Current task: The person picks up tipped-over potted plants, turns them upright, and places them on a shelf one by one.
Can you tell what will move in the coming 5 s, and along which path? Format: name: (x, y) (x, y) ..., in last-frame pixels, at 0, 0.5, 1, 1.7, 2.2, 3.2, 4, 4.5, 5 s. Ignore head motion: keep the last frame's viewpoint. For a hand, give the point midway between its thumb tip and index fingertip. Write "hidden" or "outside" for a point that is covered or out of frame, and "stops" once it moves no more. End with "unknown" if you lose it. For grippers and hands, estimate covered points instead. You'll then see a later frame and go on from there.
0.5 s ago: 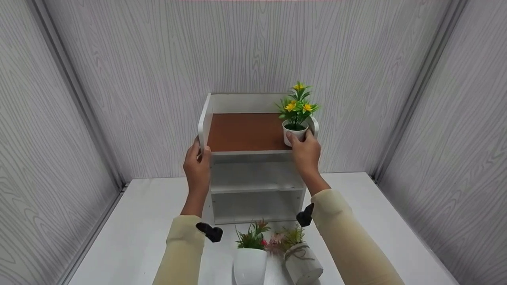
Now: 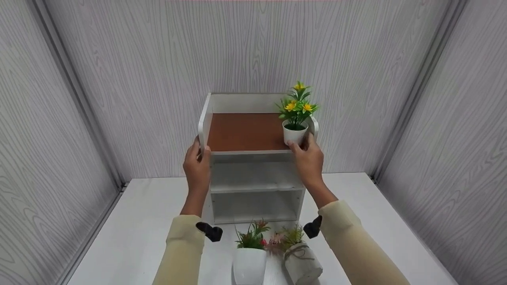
ribbed twine-tied pot with pink and yellow flowers: (299, 255) (299, 255) (299, 255) (299, 255) (299, 255) (297, 255) (299, 242) (302, 246) (306, 250)
right hand: (292, 132) (296, 142) (298, 166) (299, 207) (298, 233) (297, 249) (300, 237) (306, 243) (307, 246)

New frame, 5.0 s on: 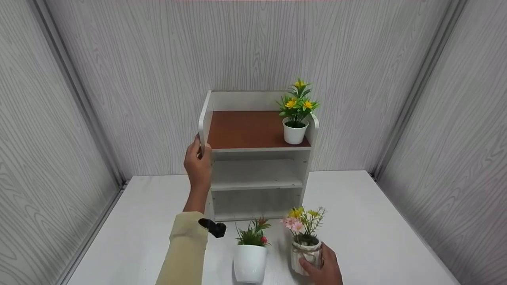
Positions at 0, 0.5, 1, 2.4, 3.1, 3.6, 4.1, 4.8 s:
ribbed twine-tied pot with pink and yellow flowers: (306, 247) (302, 240) (301, 239) (301, 242) (301, 242) (300, 242) (299, 238) (295, 223)
right hand: (307, 243) (304, 237) (299, 239) (300, 235) (298, 235) (299, 236) (297, 233) (293, 217)

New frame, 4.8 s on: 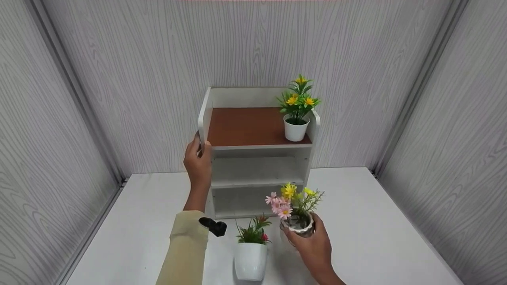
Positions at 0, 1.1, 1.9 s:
ribbed twine-tied pot with pink and yellow flowers: (296, 221) (279, 166) (267, 134)
right hand: (294, 215) (276, 164) (264, 128)

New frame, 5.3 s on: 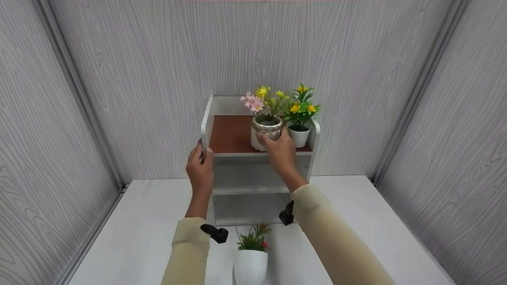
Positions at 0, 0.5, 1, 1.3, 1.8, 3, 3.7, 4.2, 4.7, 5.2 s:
smooth white pot with red flowers: (251, 259) (251, 259) (251, 259) (251, 259) (251, 259) (251, 259) (251, 259) (250, 263) (254, 262) (262, 256)
right hand: (264, 125) (264, 130) (268, 131) (272, 133) (279, 158) (281, 231) (264, 253) (253, 260) (255, 259) (264, 251)

